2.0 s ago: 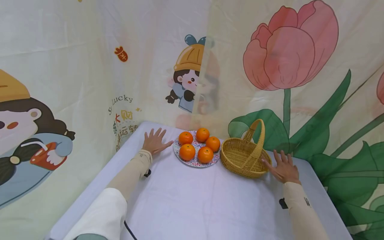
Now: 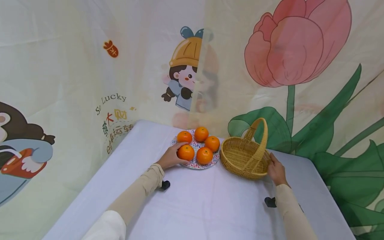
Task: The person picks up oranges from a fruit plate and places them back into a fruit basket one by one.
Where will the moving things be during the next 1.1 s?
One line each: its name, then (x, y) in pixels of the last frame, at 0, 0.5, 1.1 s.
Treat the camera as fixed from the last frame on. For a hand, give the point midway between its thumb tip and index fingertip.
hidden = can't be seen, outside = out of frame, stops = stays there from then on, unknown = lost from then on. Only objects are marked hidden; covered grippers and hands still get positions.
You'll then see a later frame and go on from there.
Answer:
orange: (185, 153) (186, 151) (203, 138)
left hand: (188, 153) (187, 151) (204, 139)

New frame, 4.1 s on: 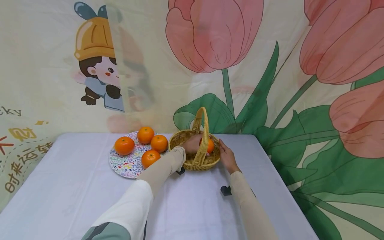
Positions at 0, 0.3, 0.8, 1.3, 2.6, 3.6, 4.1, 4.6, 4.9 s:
orange: (151, 159) (151, 159) (151, 159) (151, 159) (146, 162) (146, 162) (143, 155) (151, 147) (159, 144)
left hand: (209, 146) (208, 145) (204, 143) (185, 136) (153, 158) (152, 160) (149, 153) (156, 144) (165, 142)

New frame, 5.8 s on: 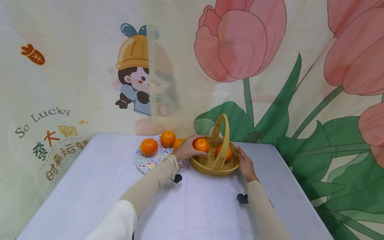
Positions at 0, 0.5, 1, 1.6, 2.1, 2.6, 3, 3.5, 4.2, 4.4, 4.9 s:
orange: (201, 146) (205, 146) (207, 147) (207, 150) stops
left hand: (204, 145) (208, 145) (210, 147) (210, 148) (210, 150) (208, 141) (194, 130) (162, 130) (154, 142) stops

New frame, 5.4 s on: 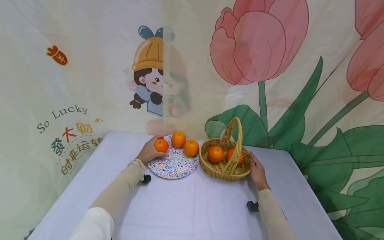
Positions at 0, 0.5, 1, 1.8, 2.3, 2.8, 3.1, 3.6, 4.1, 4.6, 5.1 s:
orange: (161, 145) (163, 143) (179, 137) (216, 141) (231, 144) (238, 150) (239, 154) (237, 160) (236, 165) stops
left hand: (164, 146) (165, 144) (182, 137) (219, 142) (235, 146) (242, 153) (242, 155) (240, 160) (240, 165) (238, 160) (232, 151)

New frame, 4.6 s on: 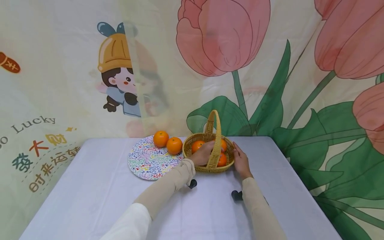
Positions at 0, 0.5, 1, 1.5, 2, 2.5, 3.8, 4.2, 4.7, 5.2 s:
orange: (174, 146) (174, 146) (174, 146) (174, 146) (174, 146) (175, 147) (175, 146) (173, 146) (175, 145) (186, 148)
left hand: (221, 153) (214, 145) (195, 136) (174, 134) (175, 140) (176, 143) (176, 146) (174, 145) (176, 145) (188, 148)

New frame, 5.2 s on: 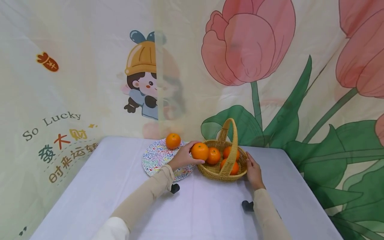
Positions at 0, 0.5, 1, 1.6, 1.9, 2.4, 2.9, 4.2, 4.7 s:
orange: (200, 152) (207, 156) (211, 159) (212, 160) (211, 160) (214, 164) (210, 163) stops
left hand: (201, 152) (209, 156) (213, 160) (214, 161) (213, 161) (212, 162) (212, 161) (163, 144) (161, 142)

